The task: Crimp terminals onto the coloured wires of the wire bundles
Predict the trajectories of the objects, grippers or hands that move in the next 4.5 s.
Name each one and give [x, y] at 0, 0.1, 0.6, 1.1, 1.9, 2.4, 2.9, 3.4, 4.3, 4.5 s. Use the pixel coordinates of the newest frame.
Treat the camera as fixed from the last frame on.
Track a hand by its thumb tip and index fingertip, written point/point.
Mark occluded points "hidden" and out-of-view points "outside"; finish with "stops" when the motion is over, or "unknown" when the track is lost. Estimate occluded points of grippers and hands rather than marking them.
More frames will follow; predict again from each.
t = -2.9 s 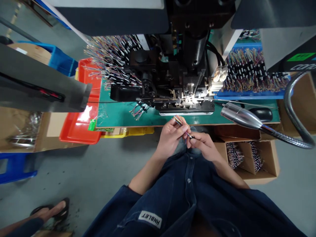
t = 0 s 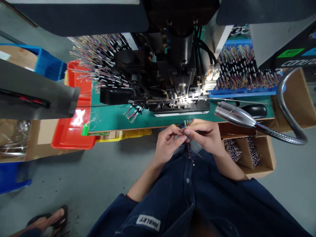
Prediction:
black-sleeved coloured wire bundle: [187, 138] [188, 138] [187, 138] [182, 137] [181, 122] stops
left hand: [186, 137]/[182, 138] [186, 137]/[182, 139] [188, 136]/[184, 138] [186, 129]/[181, 133] [179, 117]/[177, 119] [178, 113]/[177, 118] [178, 113]/[177, 118] [179, 115]/[177, 120] stops
right hand: [183, 131]/[181, 132] [184, 129]/[181, 130] [184, 129]/[181, 131] [183, 125]/[179, 120] [180, 109]/[175, 113] [181, 103]/[177, 114] [180, 104]/[176, 112] [180, 105]/[178, 115] [177, 108]/[173, 110] [178, 107]/[174, 112]

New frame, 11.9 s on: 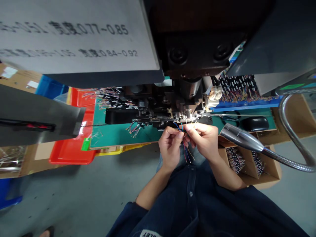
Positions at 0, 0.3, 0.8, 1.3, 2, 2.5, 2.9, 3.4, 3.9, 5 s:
left hand: [181, 132]/[179, 137] [180, 130]/[179, 135] [181, 131]/[179, 136] [180, 131]/[178, 135] [179, 130]/[177, 134] [184, 134]/[180, 138] [182, 133]/[179, 136] [182, 132]/[178, 135] [183, 136]/[180, 139] [205, 156]/[206, 159]
right hand: [183, 125]/[179, 132] [184, 122]/[180, 130] [181, 123]/[177, 129] [183, 122]/[178, 131] [182, 121]/[176, 129] [178, 128]/[176, 133] [183, 121]/[179, 131] [182, 121]/[177, 128] [192, 131]/[185, 132] [273, 85]/[267, 101]

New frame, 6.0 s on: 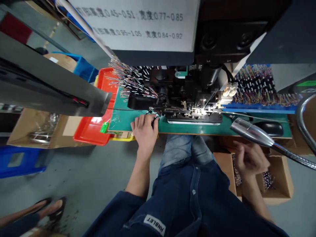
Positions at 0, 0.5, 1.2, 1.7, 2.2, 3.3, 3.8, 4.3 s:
black-sleeved coloured wire bundle: [155, 118] [160, 136] [162, 140] [176, 150] [188, 151] [195, 146] [196, 143] [198, 142]
left hand: [158, 118]/[156, 120] [163, 139]/[161, 142] [157, 132]/[167, 136] [170, 136]/[173, 140] [184, 139]/[181, 145] [196, 144]/[192, 143] [196, 144]/[191, 146] [200, 146]/[194, 145]
right hand: [237, 144]/[233, 143] [170, 152]/[168, 149] [157, 147]/[162, 151] [176, 160]/[179, 161] [192, 155]/[193, 158] [198, 139]/[195, 141] [196, 141]/[197, 144] [198, 141]/[192, 141]

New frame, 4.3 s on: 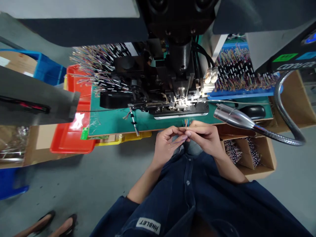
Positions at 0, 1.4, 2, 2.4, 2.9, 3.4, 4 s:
black-sleeved coloured wire bundle: [186, 134] [179, 124] stops
left hand: [189, 138]/[184, 138] [179, 120]/[176, 122] [177, 119]/[175, 121] stops
right hand: [186, 133]/[181, 134] [181, 112]/[178, 118] [181, 107]/[178, 115] [180, 115]/[181, 122] [179, 118]/[173, 118] [180, 108]/[179, 119] [179, 109]/[175, 117]

